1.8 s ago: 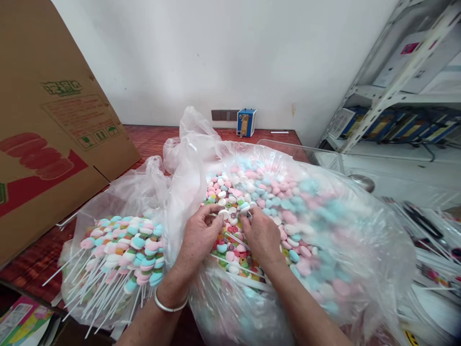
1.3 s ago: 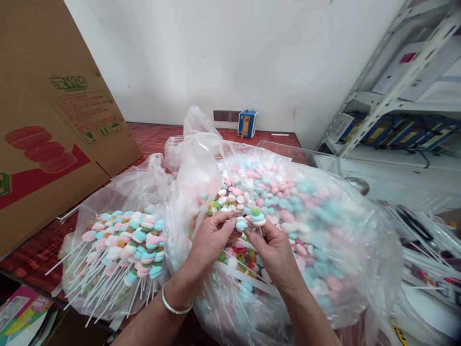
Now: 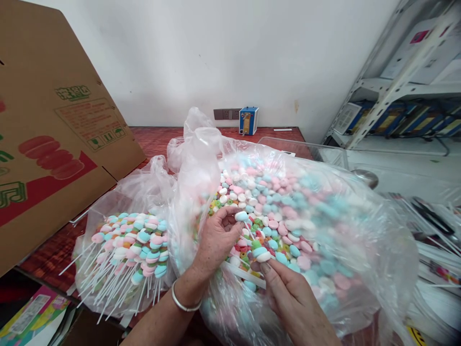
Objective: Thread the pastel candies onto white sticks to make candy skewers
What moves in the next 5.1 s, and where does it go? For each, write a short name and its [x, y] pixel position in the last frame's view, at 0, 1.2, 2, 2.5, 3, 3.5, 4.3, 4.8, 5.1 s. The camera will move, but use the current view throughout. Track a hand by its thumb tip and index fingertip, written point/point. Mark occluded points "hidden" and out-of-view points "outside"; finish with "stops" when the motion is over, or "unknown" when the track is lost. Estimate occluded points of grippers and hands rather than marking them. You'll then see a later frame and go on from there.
white stick with blue, white and pink candies: [261, 255] [274, 234] [250, 241] [248, 241] [250, 240] [256, 241] [254, 242] [252, 249] [255, 244]
blue and white macaron candy: [241, 216] [265, 221] [239, 232] [238, 232] [239, 229] [246, 229] [246, 229] [242, 235] [245, 230]
left hand: [246, 223]/[243, 211] [219, 217]/[227, 212] [221, 220]/[225, 223] [230, 223]/[233, 221] [229, 218]/[236, 215] [225, 218]/[227, 225] [243, 223]/[238, 224] [236, 219]/[232, 215] [239, 218]/[239, 217]
right hand: [259, 262]/[262, 289] [280, 247]/[274, 255] [262, 254]/[262, 262] [262, 251]/[258, 257] [261, 250]/[254, 257] [268, 254]/[259, 256] [265, 256]/[258, 260] [268, 263]/[261, 272] [269, 266]/[257, 254]

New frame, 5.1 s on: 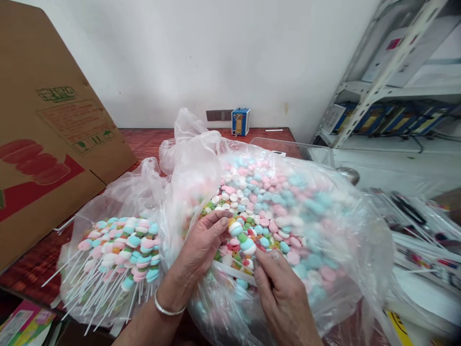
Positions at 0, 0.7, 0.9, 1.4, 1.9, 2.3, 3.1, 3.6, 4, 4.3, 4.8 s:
white stick with blue, white and pink candies: [245, 242] [245, 249] [251, 250] [260, 210] [287, 221] [292, 223] [270, 254] [269, 251] [264, 242] [254, 244] [223, 249]
blue and white macaron candy: [236, 229] [239, 238] [248, 243] [256, 206] [285, 211] [292, 211] [265, 243] [265, 241] [261, 232] [251, 236] [221, 244]
orange gummy ring: [231, 222] [244, 210] [247, 208] [253, 202] [283, 204] [291, 204] [260, 235] [261, 232] [258, 225] [248, 228] hidden
pink and white macaron candy: hidden hidden hidden hidden [270, 236] [271, 235] [250, 215] [255, 219] [256, 216] [247, 218] [211, 225]
left hand: [229, 217]/[229, 216] [238, 222]/[246, 229] [247, 228]/[259, 239] [257, 219]/[254, 221] [277, 228]/[276, 223] [275, 232]/[277, 230] [257, 224]/[253, 210] [259, 226]/[258, 214] [255, 222]/[255, 208] [247, 206]/[253, 217] [211, 220]/[222, 216]
right hand: [259, 263]/[248, 252] [258, 273]/[248, 277] [259, 266]/[249, 276] [269, 227]/[262, 228] [273, 237]/[265, 229] [276, 237]/[270, 226] [273, 271]/[278, 303] [269, 267]/[268, 295] [263, 258]/[258, 278] [260, 265]/[253, 270] [237, 279]/[236, 269]

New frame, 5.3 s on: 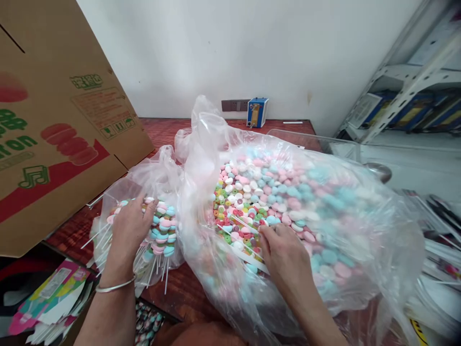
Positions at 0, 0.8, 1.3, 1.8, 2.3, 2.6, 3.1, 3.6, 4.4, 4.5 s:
white stick with pink and blue candies: [246, 226] [266, 279] [315, 237] [298, 232] [316, 236] [319, 239] [312, 243] [306, 255] [291, 253] [290, 252]
pink and blue macaron candy: hidden hidden hidden hidden hidden [287, 227] [295, 240] [278, 219] stops
left hand: [156, 200]/[151, 198] [273, 232]/[268, 214] [272, 224]/[278, 217] [282, 238]/[281, 240] [289, 222]/[287, 222] [293, 226]/[292, 228] [307, 247]/[295, 239] [288, 219]/[278, 214] [282, 227]/[281, 216] [281, 227]/[281, 217]
right hand: [263, 234]/[261, 235] [280, 278]/[262, 262] [312, 246]/[304, 246] [293, 241]/[290, 239] [310, 236]/[305, 233] [310, 237]/[304, 232] [303, 245]/[294, 236] [310, 268]/[293, 257] [300, 272]/[280, 269] [298, 272]/[279, 269]

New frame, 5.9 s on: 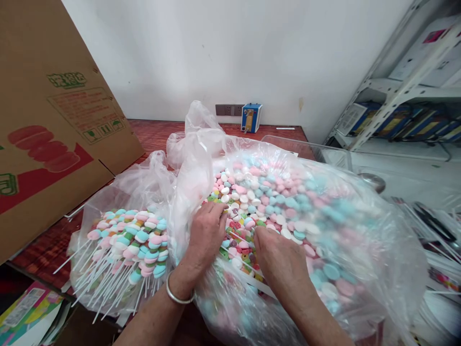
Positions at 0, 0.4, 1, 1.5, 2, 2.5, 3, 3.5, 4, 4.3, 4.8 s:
white stick with pink and blue candies: [253, 233] [256, 236] [259, 243] [277, 245] [286, 224] [309, 242] [309, 242] [291, 270] [289, 271] [282, 261] [275, 250]
pink and blue macaron candy: hidden [254, 233] [257, 241] [281, 250] [286, 222] [308, 239] [308, 239] [292, 272] [291, 274] [283, 267] [278, 254]
yellow gummy ring: hidden [235, 208] [243, 219] [277, 240] [282, 216] [306, 228] [306, 228] [287, 261] [286, 261] [279, 252] [273, 245]
pink and white macaron candy: hidden hidden hidden hidden hidden [293, 245] [291, 248] [267, 225] [270, 230] [272, 231] [268, 238]
left hand: [225, 213]/[230, 211] [235, 208]/[233, 205] [245, 214]/[242, 207] [285, 245]/[280, 249] [273, 232]/[280, 232] [297, 237]/[300, 235] [309, 267]/[315, 252] [275, 231]/[273, 218] [274, 239]/[280, 226] [273, 238]/[281, 224] [257, 247]/[266, 218]
right hand: [263, 238]/[260, 245] [263, 246]/[256, 252] [268, 261]/[255, 256] [284, 259]/[271, 265] [289, 236]/[282, 232] [301, 253]/[289, 241] [296, 252]/[291, 243] [299, 287]/[289, 306] [299, 282]/[287, 304] [290, 275]/[273, 288] [284, 262]/[275, 268]

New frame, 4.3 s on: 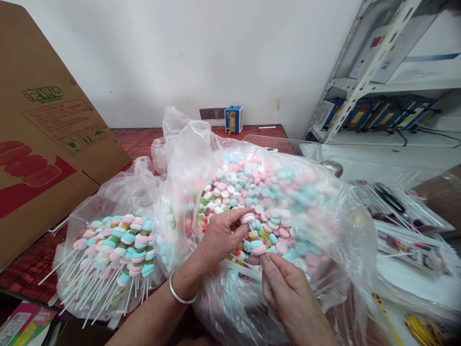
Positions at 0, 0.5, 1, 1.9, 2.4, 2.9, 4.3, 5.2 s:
white stick with pink and blue candies: [256, 243] [252, 235] [246, 233] [224, 233] [224, 233] [223, 236] [232, 230] [239, 236]
pink and blue macaron candy: [257, 248] [255, 239] [249, 235] [226, 235] [226, 236] [226, 240] [235, 233] [240, 239]
yellow gummy ring: [254, 235] [250, 231] [244, 231] [222, 231] [221, 231] [221, 234] [231, 227] [234, 221]
pink and white macaron candy: [248, 218] [246, 226] [239, 227] [216, 227] [216, 227] [217, 229] [226, 221] [234, 230]
left hand: [248, 224]/[256, 211] [236, 234]/[242, 207] [208, 214]/[214, 216] [200, 218]/[202, 218] [198, 220]/[204, 217] [205, 220]/[213, 218] [220, 216]/[217, 214] [233, 215]/[241, 225]
right hand: [261, 252]/[250, 268] [259, 244]/[253, 251] [255, 242]/[256, 255] [231, 240]/[234, 249] [233, 241]/[233, 251] [232, 244]/[232, 259] [242, 240]/[239, 253] [245, 254]/[238, 259]

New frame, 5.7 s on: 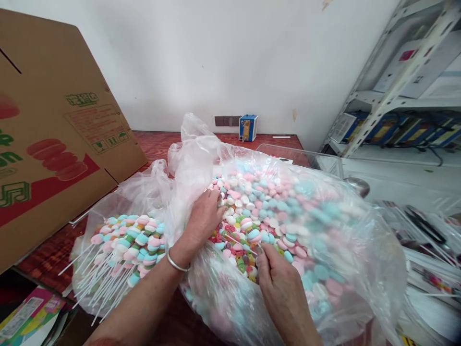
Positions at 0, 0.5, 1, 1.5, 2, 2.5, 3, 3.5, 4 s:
white stick with pink and blue candies: [251, 234] [281, 224] [260, 228] [282, 230] [292, 231] [295, 234] [276, 255] [264, 265] [259, 258]
pink and blue macaron candy: [254, 237] [283, 229] [263, 230] [283, 237] [291, 240] [294, 241] [280, 262] [269, 274] [263, 268]
yellow gummy ring: [250, 231] [280, 223] [281, 225] [282, 229] [291, 230] [294, 232] [275, 252] [263, 263] [259, 258]
pink and white macaron candy: [246, 225] [277, 215] [255, 222] [281, 221] [292, 221] [296, 223] [269, 243] [258, 254] [256, 249]
green gummy ring: [243, 219] [273, 209] [276, 210] [279, 212] [294, 213] [296, 214] [265, 233] [254, 244] [254, 241]
blue and white macaron candy: hidden [234, 217] [248, 241] [259, 242] [261, 249] [265, 251] [247, 230] [247, 231] [251, 234]
left hand: [221, 205]/[222, 202] [234, 218]/[237, 213] [251, 243]/[250, 239] [258, 238]/[262, 232] [264, 248]/[267, 244] [262, 245]/[270, 242] [253, 237]/[249, 220] [249, 240]/[249, 225] [251, 244]/[254, 230]
right hand: [261, 251]/[255, 258] [286, 242]/[277, 242] [272, 243]/[265, 236] [269, 250]/[268, 247] [272, 251]/[277, 257] [273, 254]/[275, 256] [276, 274]/[265, 275] [269, 282]/[266, 311] [261, 272]/[251, 292]

